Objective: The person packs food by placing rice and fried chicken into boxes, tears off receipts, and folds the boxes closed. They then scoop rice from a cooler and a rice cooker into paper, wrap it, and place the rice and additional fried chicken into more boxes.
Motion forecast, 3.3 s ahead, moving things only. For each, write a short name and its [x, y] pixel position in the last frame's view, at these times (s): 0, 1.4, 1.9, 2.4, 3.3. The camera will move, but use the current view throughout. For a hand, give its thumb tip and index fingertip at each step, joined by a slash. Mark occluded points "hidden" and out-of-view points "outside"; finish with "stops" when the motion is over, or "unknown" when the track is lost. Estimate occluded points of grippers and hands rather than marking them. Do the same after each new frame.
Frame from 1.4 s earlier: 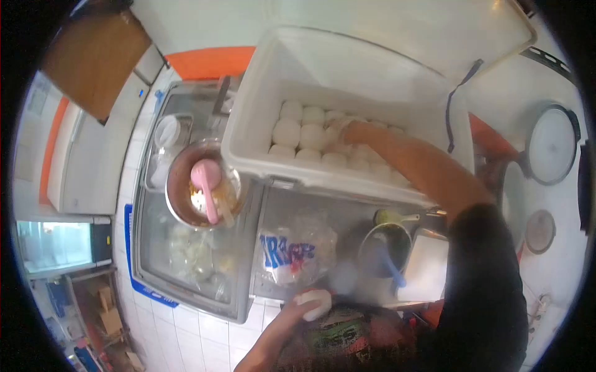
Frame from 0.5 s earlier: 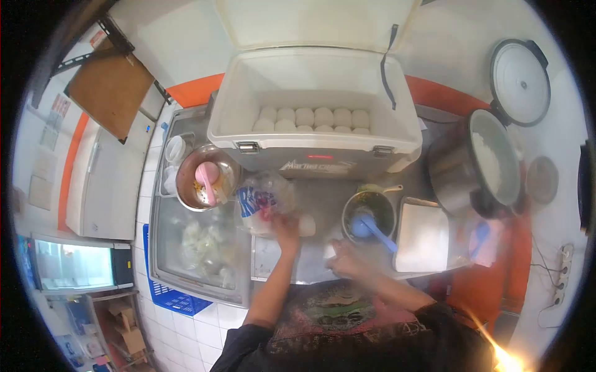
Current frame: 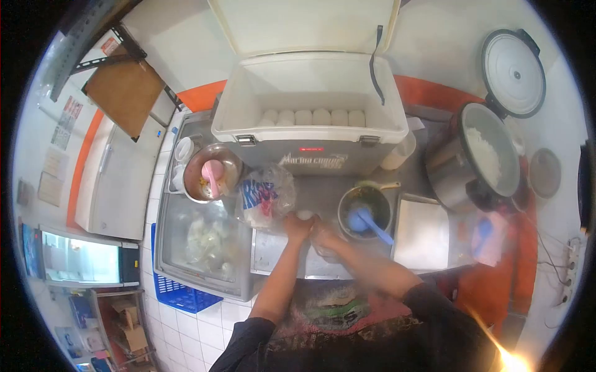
paper-wrapped rice ball: [304, 217] [342, 253] hidden hidden hidden
paper-wrapped rice ball: [323, 247] [316, 264] hidden hidden hidden
small rice cooker lid: [544, 173] [544, 173] hidden hidden [540, 201]
left hand: [314, 219]/[296, 212] [333, 223]/[327, 197] unknown
right hand: [310, 231]/[314, 220] [468, 267]/[465, 252] unknown

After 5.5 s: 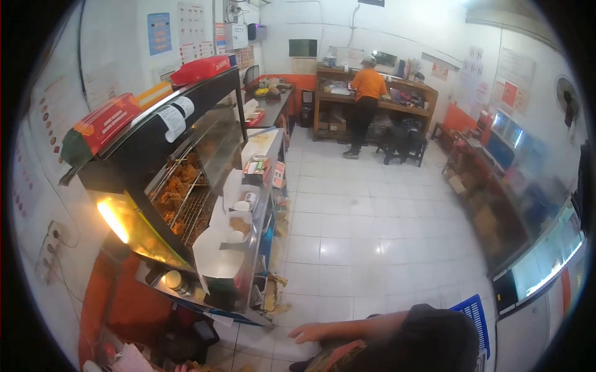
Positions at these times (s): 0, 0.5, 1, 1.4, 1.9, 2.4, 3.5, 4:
short printed receipt: [183, 105] [183, 105] [183, 105] [183, 105] [183, 105] [183, 105] [219, 85] [239, 73]
receipt with black header: hidden hidden hidden [337, 113] [307, 144] [269, 146] [256, 175] [263, 136]
left hand: [193, 369]/[188, 365] [370, 295]/[369, 284] [327, 257]/[319, 255] [295, 233]/[290, 233] [281, 183]/[276, 182] [271, 154]/[266, 152] [253, 189]/[249, 193] [261, 147]/[258, 152]
right hand: [297, 343]/[288, 337] [349, 273]/[343, 271] [367, 166]/[359, 166] [341, 127]/[337, 134] [308, 148]/[308, 148] [273, 150]/[266, 151] [227, 87]/[219, 74] [245, 75]/[239, 66]

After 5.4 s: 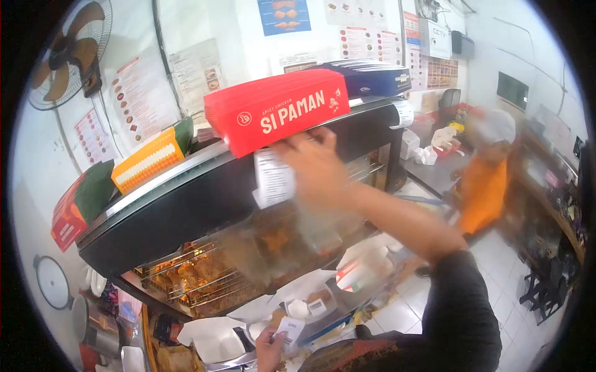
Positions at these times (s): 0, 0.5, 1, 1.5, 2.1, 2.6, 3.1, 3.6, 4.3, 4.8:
long curled receipt: [273, 177] [374, 130] [385, 123] stops
receipt with black header: [290, 332] [301, 328] hidden hidden hidden hidden [350, 253] [335, 242] [342, 222] [375, 169]
open box of rice and chicken: [264, 328] [264, 328] [264, 328] [267, 327] [301, 314] [340, 283] [343, 283] stops
open box of rice, chicken and sauce packet: [310, 306] [310, 306] [310, 306] [310, 306] [348, 287] [383, 261] [390, 258] stops
left hand: [282, 333]/[284, 331] [294, 331]/[293, 327] [288, 332]/[285, 333] [290, 320]/[278, 312] [331, 304]/[328, 305] [370, 265]/[363, 262] [340, 256]/[336, 253] [324, 244]/[324, 247] [339, 218]/[328, 211] [383, 172]/[385, 159]
right hand: [296, 167]/[273, 143] [398, 126]/[377, 104] [412, 129]/[401, 106] [357, 301]/[355, 294] [372, 285]/[371, 285] [408, 258]/[409, 255] [355, 252]/[351, 253] [339, 234]/[334, 233] [376, 210]/[374, 195] [383, 193]/[377, 196]

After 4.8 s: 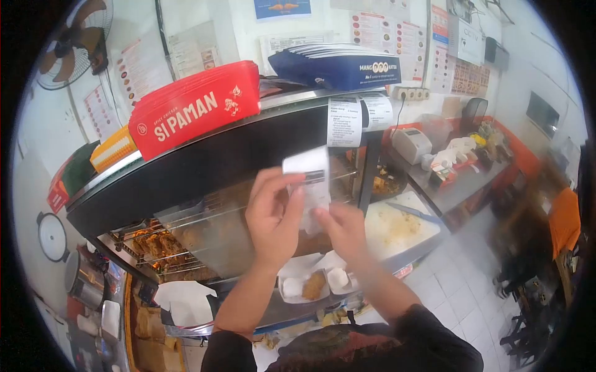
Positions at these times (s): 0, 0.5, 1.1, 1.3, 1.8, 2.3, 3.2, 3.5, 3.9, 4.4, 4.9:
receipt with black header: [310, 181] [297, 143] [310, 133] [305, 130] stops
receipt with black header: hidden hidden [325, 207] [330, 212] [291, 180] [261, 163] [264, 137] stops
receipt with black header: hidden hidden hidden hidden hidden hidden [282, 200] [240, 174] [229, 174] [228, 171] [227, 161]
left hand: [298, 191]/[300, 176] [297, 136]/[309, 109] [293, 127]/[306, 104] [294, 139]/[304, 115] [273, 170]/[271, 157] [243, 145]/[242, 126] [254, 172]/[253, 155] [224, 158]/[213, 137] [204, 166]/[215, 140] [213, 156]/[206, 145] [209, 163]/[205, 143]
right hand: [314, 212]/[311, 213] [306, 168]/[298, 172] [325, 207]/[321, 198] [329, 215]/[337, 192] [296, 203]/[302, 183] [266, 185]/[260, 184] [286, 219]/[292, 183] [257, 214]/[249, 202] [241, 208]/[234, 194] stops

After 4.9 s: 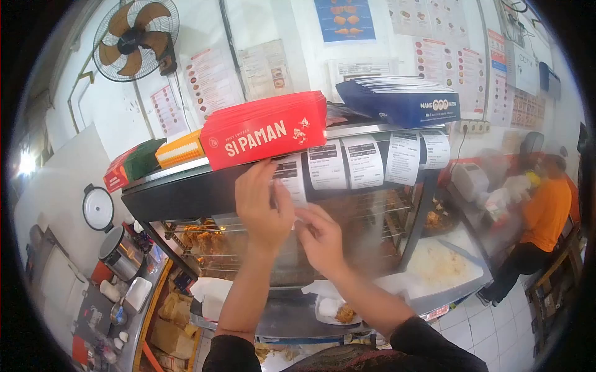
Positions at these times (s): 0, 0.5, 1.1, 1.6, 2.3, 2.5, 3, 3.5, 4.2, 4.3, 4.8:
receipt with black header: [327, 166] [327, 166] [396, 289] [388, 275] [365, 235] [354, 214] [334, 178] [336, 161] hidden hidden hidden
receipt with black header: [290, 180] [297, 176] [276, 172] [287, 178] [281, 176] [281, 176] [281, 176] [281, 176] [281, 176] [281, 176] hidden
metal tray of fried crumbs: hidden hidden hidden hidden hidden hidden hidden hidden [183, 223] [178, 222] [163, 249]
left hand: [274, 182]/[272, 165] [293, 186]/[292, 165] [301, 166]/[293, 150] [297, 189]/[285, 166] [339, 232]/[332, 219] [335, 201]/[329, 183] [321, 175]/[327, 158] [339, 181]/[323, 147] [180, 222]/[180, 219] [175, 220]/[175, 221] [169, 273]/[170, 274]
right hand: [300, 225]/[292, 209] [302, 217]/[296, 200] [402, 301]/[401, 297] [390, 300]/[394, 296] [381, 251]/[388, 237] [360, 244]/[362, 235] [329, 209]/[330, 203] [335, 230]/[337, 223] [323, 319]/[325, 314] [311, 315]/[313, 311] [289, 331]/[292, 326]

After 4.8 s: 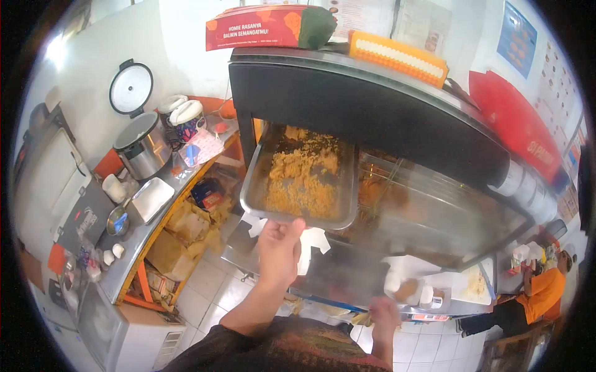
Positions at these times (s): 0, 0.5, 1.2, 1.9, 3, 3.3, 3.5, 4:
metal tray of fried crumbs: [302, 177] [295, 183] [293, 174] [300, 152] [308, 136] stops
left hand: [298, 219]/[294, 219] [293, 235]/[288, 235] [289, 219]/[284, 218] [297, 169]/[295, 173] [305, 143]/[304, 145] [371, 174]/[377, 162] [372, 165]/[380, 153] [385, 184]/[384, 178]
right hand: [380, 305]/[381, 300] [371, 302]/[373, 298] [369, 303]/[370, 299] [366, 304]/[367, 299] [361, 310]/[361, 306] [360, 306]/[361, 301] [366, 304]/[365, 300] [372, 307]/[370, 304]

